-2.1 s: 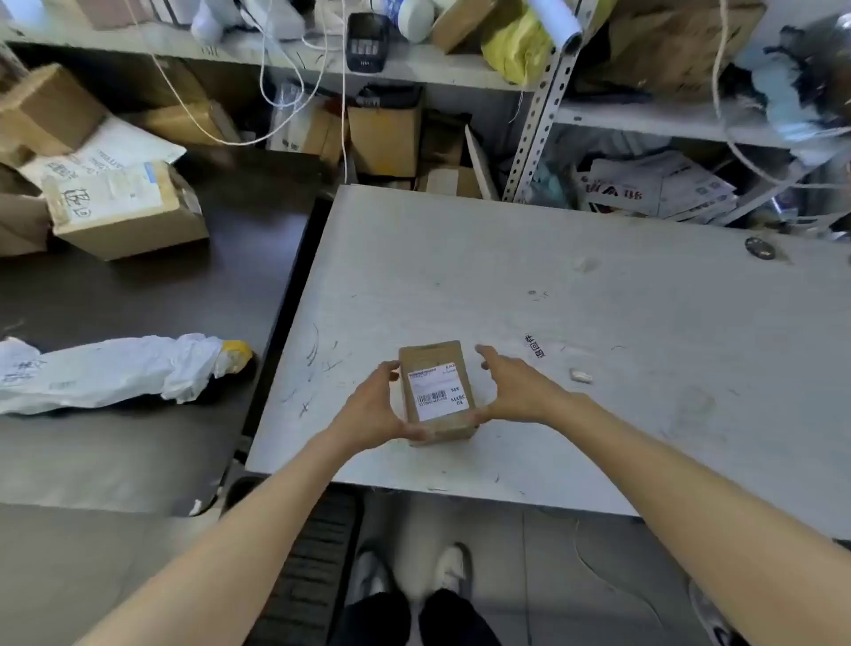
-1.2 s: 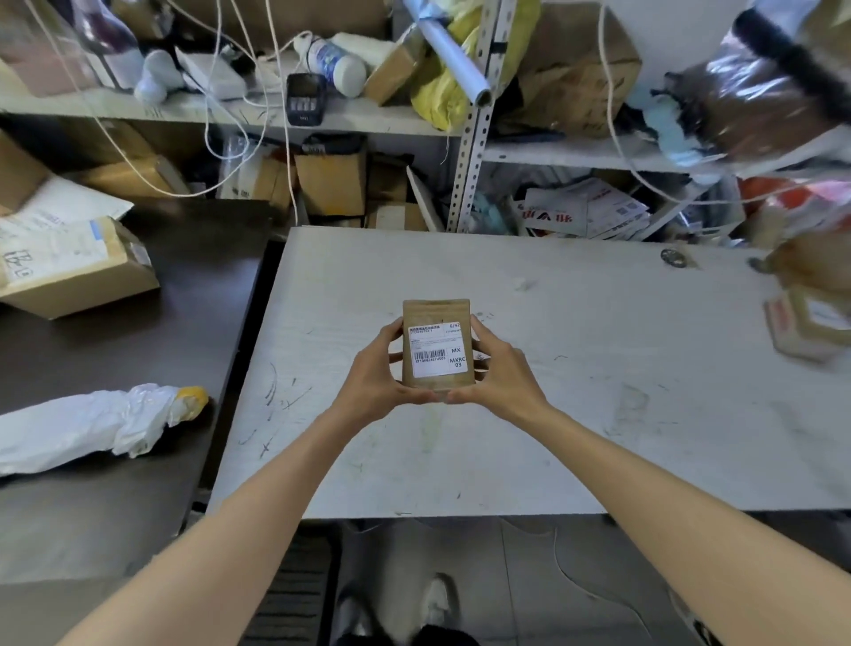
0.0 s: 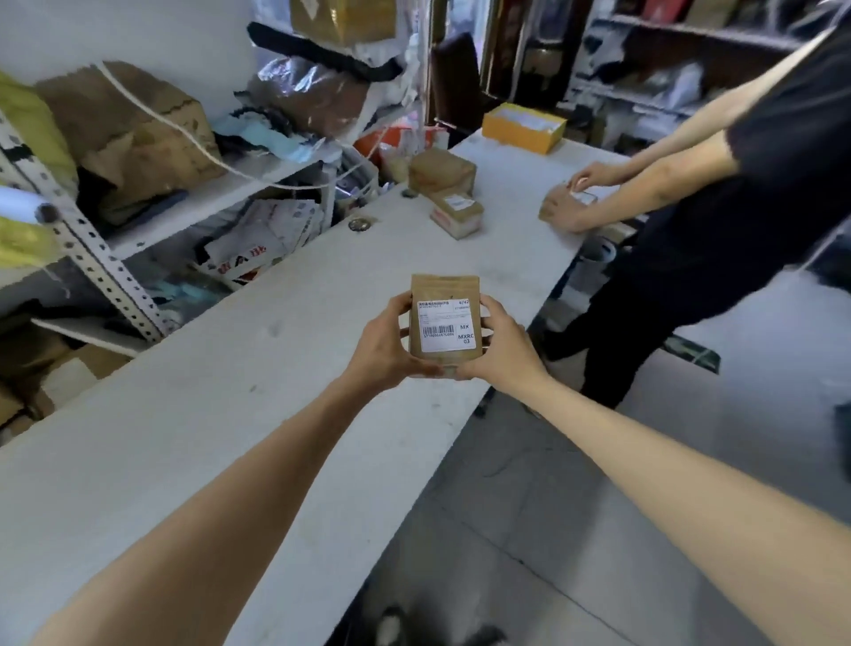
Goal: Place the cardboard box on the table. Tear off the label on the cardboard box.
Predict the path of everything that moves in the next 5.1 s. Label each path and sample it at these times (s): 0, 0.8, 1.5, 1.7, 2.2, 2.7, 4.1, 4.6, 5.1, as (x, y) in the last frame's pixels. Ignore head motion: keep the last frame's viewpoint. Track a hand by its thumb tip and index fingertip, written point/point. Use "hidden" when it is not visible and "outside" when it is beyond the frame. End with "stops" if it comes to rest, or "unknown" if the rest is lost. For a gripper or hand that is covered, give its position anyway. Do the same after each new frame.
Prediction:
small brown cardboard box: (445, 321) outside hidden hidden hidden hidden hidden hidden hidden
white barcode shipping label: (447, 325) outside hidden hidden hidden hidden hidden hidden hidden
left hand: (452, 369)/(419, 293) outside unknown
right hand: (441, 371)/(466, 297) outside unknown

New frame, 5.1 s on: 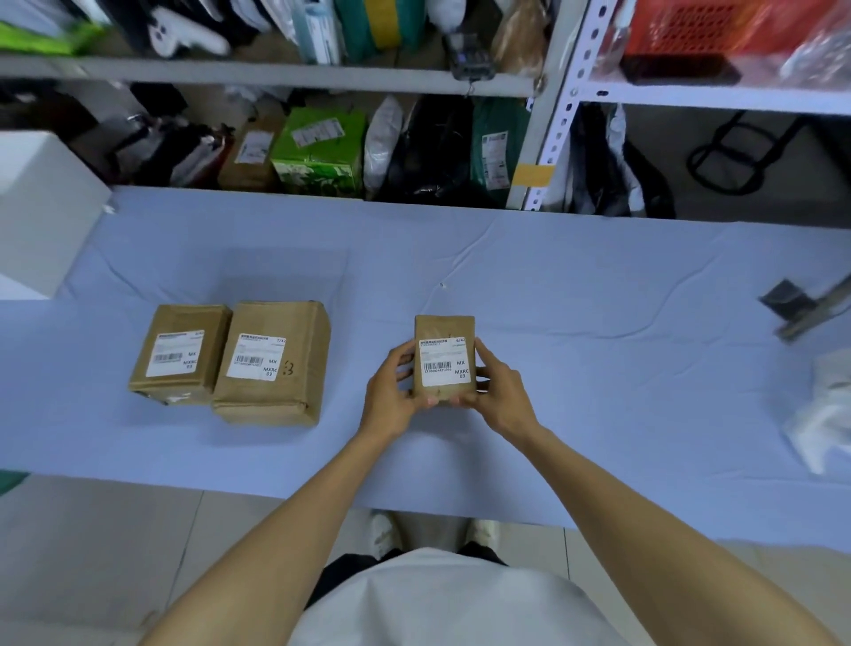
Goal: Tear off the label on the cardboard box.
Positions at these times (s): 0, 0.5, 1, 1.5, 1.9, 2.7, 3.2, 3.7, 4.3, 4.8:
left hand: (438, 401)/(417, 345) (438, 395)/(419, 343) (437, 391)/(419, 343) (437, 398)/(421, 341) (437, 396)/(425, 346) (430, 377)/(419, 341) (425, 342)/(420, 340) (419, 336)/(418, 340) (425, 380)/(415, 341) (430, 354)/(421, 341)

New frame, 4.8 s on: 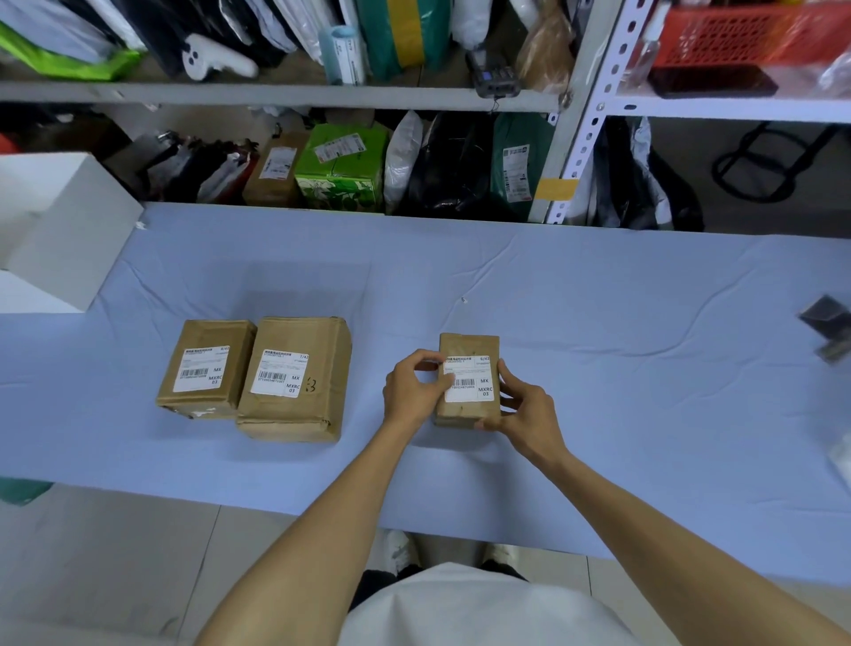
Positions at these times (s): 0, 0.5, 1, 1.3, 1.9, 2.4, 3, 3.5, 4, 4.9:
left hand: (454, 374)/(445, 361) (447, 371)/(442, 359) (441, 359)/(436, 359) (444, 360)/(441, 362) (449, 368)/(445, 365) (450, 368)/(444, 360) (449, 365)/(447, 367) (453, 370)/(452, 373) stops

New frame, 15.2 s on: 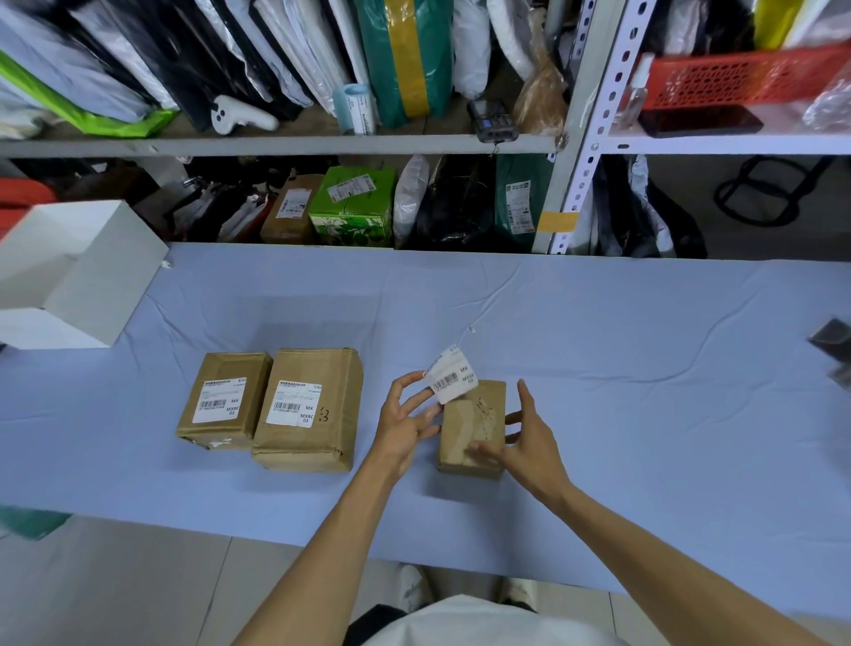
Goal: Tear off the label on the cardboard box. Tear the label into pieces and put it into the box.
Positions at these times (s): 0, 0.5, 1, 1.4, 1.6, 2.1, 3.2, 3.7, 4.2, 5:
white barcode shipping label: (451, 376) (443, 354) (428, 352) (426, 354) (432, 356) (423, 356) (433, 357) (452, 363) (461, 377) (459, 375)
left hand: (439, 412)/(428, 378) (456, 422)/(429, 367) (456, 442)/(420, 374) (453, 445)/(417, 375) (461, 445)/(422, 373) (454, 448)/(416, 373) (431, 405)/(418, 363) (430, 371)/(424, 359) (439, 374)/(433, 370) (450, 372)/(442, 378)
right hand: (467, 442)/(520, 379) (475, 420)/(501, 389) (452, 451)/(495, 376) (473, 418)/(495, 378) (451, 459)/(500, 375) (480, 412)/(486, 377) (515, 396)/(503, 379) (484, 362)/(479, 335) (487, 388)/(474, 357) (472, 393)/(466, 386)

